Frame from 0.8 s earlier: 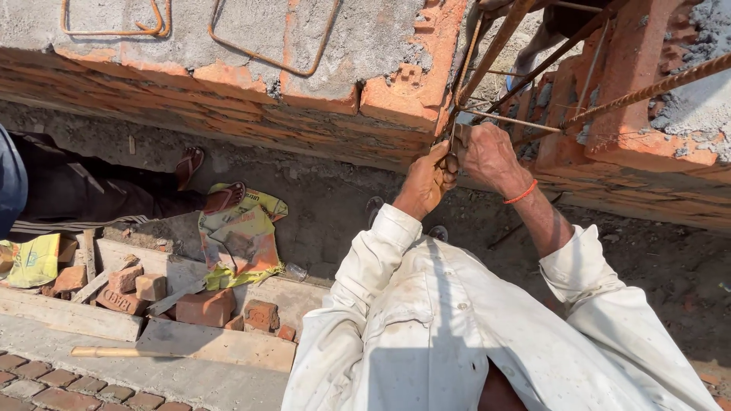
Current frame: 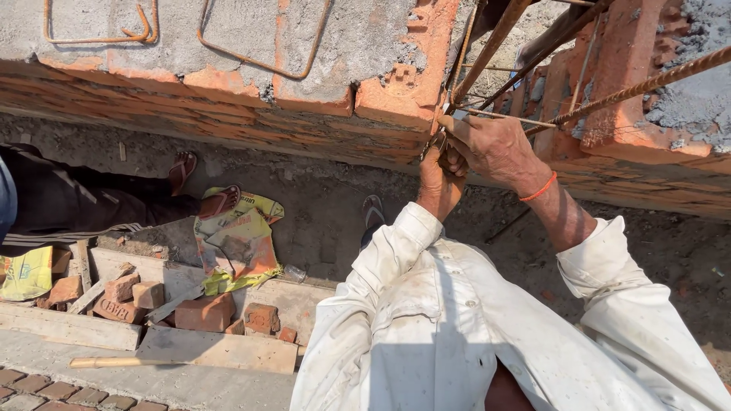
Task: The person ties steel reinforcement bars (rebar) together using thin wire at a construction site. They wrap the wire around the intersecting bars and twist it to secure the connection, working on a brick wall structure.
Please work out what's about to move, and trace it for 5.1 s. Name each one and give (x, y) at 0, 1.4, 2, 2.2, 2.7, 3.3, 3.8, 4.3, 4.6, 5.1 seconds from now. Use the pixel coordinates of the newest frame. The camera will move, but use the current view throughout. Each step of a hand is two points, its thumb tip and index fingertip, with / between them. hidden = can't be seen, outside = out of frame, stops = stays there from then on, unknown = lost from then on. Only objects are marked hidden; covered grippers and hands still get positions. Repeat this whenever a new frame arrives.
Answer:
thin binding wire: (435, 137) (433, 133) (430, 135) (435, 131) (417, 162) (422, 176) (423, 230) (337, 220) (269, 211) hidden
small metal tying hook: hidden hidden hidden hidden hidden hidden (430, 209) (448, 224) (458, 231) hidden
left hand: (437, 134)/(447, 146) (429, 149)/(434, 131) (436, 138)/(436, 151) (432, 147)/(432, 163) (411, 177)/(417, 183) (417, 192)/(422, 196) (429, 232)/(429, 231) (396, 237)/(394, 234) (281, 178)/(281, 167) (193, 13)/outside
right hand: (455, 138)/(444, 113) (444, 148)/(443, 124) (452, 144)/(446, 120) (462, 145)/(445, 130) (447, 122)/(458, 141) (448, 112)/(456, 110) (431, 214)/(417, 220) (447, 228)/(440, 237) (453, 236)/(449, 244) (445, 235)/(444, 244)

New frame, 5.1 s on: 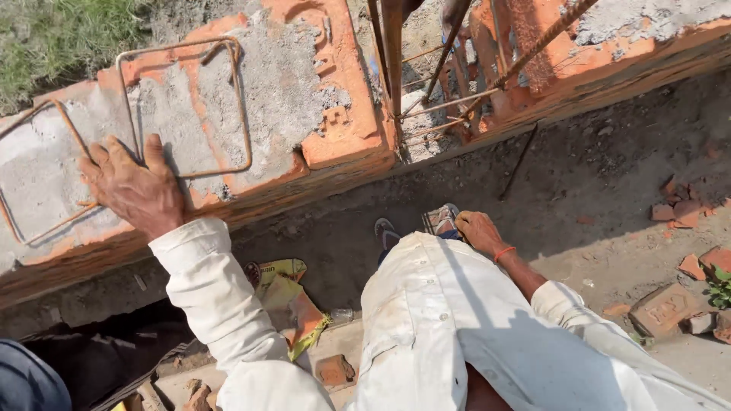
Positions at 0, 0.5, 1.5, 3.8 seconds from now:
left hand: (142, 140)/(105, 138) (146, 137)/(118, 129) (148, 145)/(126, 130) (102, 135)/(106, 132)
right hand: (456, 221)/(460, 229) (459, 219)/(464, 227) (472, 208)/(469, 212) unknown

